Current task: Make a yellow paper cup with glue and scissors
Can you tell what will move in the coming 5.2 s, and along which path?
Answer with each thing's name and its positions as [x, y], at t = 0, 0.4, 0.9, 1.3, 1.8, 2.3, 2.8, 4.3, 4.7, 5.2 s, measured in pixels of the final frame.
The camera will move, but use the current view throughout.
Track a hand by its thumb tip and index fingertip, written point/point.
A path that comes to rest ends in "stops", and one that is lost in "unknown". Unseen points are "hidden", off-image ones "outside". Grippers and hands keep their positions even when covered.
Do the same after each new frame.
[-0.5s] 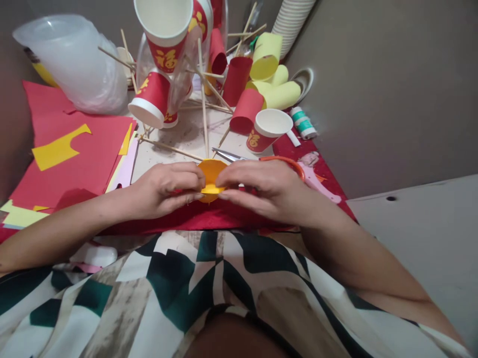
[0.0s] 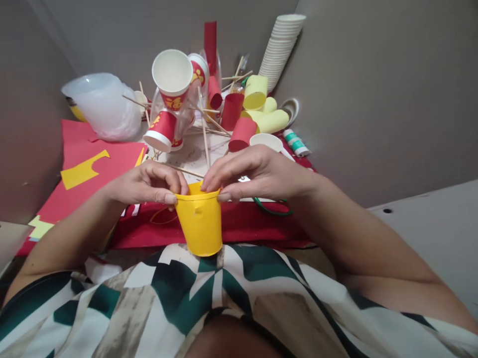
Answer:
yellow paper cup: [200, 221] [199, 226] [199, 222] [196, 219] [187, 232] [188, 246] [189, 254] [194, 183] [198, 178] [199, 177]
left hand: [178, 204]/[174, 205] [176, 210]/[173, 212] [182, 209]/[178, 213] [185, 212]/[179, 216] [168, 205]/[168, 209] [170, 214]/[173, 220] [166, 218]/[172, 225] [191, 191]/[191, 192] [195, 192]/[198, 191] [198, 191]/[202, 192]
right hand: [219, 203]/[207, 196] [217, 209]/[218, 210] [199, 221]/[208, 227] [194, 220]/[206, 228] [210, 200]/[200, 197] [206, 226]/[206, 223] [208, 216]/[204, 215] [203, 185]/[195, 186] [205, 187]/[201, 191] [205, 188]/[200, 191]

